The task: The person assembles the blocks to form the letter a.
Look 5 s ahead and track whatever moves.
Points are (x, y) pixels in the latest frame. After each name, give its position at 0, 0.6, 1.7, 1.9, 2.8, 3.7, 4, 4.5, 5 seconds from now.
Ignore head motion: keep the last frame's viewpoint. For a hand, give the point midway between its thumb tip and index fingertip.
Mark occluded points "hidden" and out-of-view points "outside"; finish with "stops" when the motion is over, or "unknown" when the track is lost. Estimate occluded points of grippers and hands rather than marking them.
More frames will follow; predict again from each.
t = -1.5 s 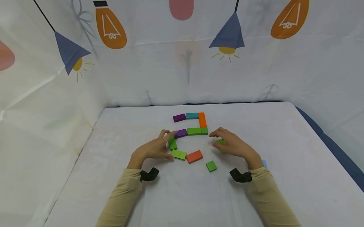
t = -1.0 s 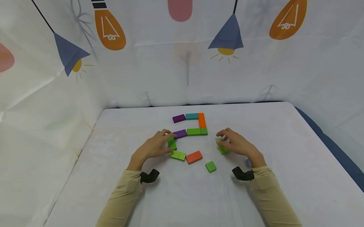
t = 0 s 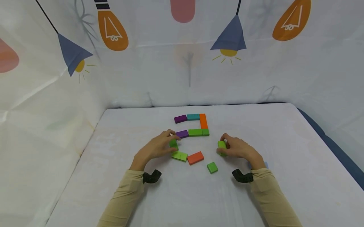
lime green rectangular block: (222, 148) (220, 148) (211, 145) (210, 145) (207, 142) stops
left hand: (179, 147) (182, 155) (181, 159) stops
right hand: (221, 148) (220, 147) (211, 144) (210, 143) (209, 141) stops

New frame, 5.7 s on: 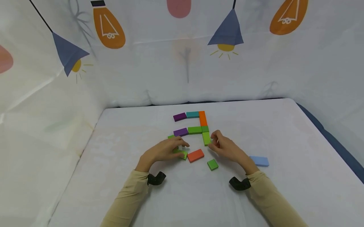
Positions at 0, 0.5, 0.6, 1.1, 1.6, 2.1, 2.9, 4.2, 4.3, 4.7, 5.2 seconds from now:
small green square block: (213, 165) (212, 164) (213, 164) (213, 154) (211, 150) (211, 149) (211, 149) hidden hidden (212, 149) (212, 149)
left hand: (186, 154) (184, 157) (187, 157) (193, 159) (196, 161) (197, 161) (199, 159) (172, 137) stops
right hand: (211, 144) (213, 167) (214, 168) (215, 157) (213, 154) (212, 154) (213, 154) (195, 153) (191, 153) (185, 155) (184, 157)

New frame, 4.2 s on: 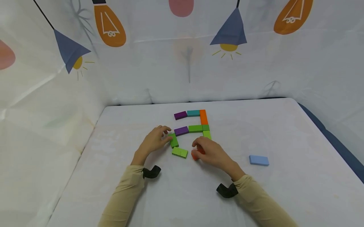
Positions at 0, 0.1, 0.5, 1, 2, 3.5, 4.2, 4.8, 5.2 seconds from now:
left hand: (172, 135) (171, 135) (172, 136) (173, 138) (172, 139) (173, 139) (174, 135) (184, 154) (182, 158)
right hand: (194, 152) (191, 152) (184, 154) (184, 155) (187, 153) (188, 156) (187, 157) (199, 155) (200, 156)

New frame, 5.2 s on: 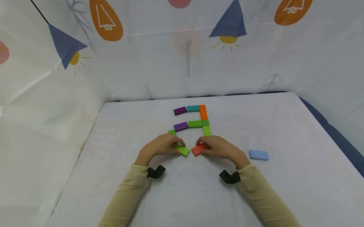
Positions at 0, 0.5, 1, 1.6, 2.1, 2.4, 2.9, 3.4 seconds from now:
left hand: (182, 153) (176, 143) (179, 150) (181, 151) (182, 151) (182, 151) (186, 148) (200, 153)
right hand: (200, 151) (199, 152) (201, 152) (201, 152) (216, 145) (217, 149) (214, 146) (214, 146)

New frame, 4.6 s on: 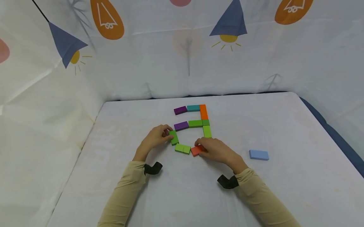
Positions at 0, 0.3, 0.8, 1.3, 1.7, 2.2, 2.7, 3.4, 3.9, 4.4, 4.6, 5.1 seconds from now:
light blue rectangular block: (259, 154) (259, 154) (259, 154) (259, 154) (259, 154) (259, 154) (259, 154) (259, 154) (247, 150) (236, 148) (233, 147) (227, 146)
left hand: (172, 135) (173, 136) (173, 132) (176, 129) (175, 128) (181, 135) (185, 149) (179, 132) (172, 125) (169, 124) (170, 125) (172, 128)
right hand: (198, 152) (198, 153) (193, 151) (185, 158) (185, 158) (216, 145) (250, 152) (253, 157) (243, 154) (232, 150) (230, 149) (223, 148)

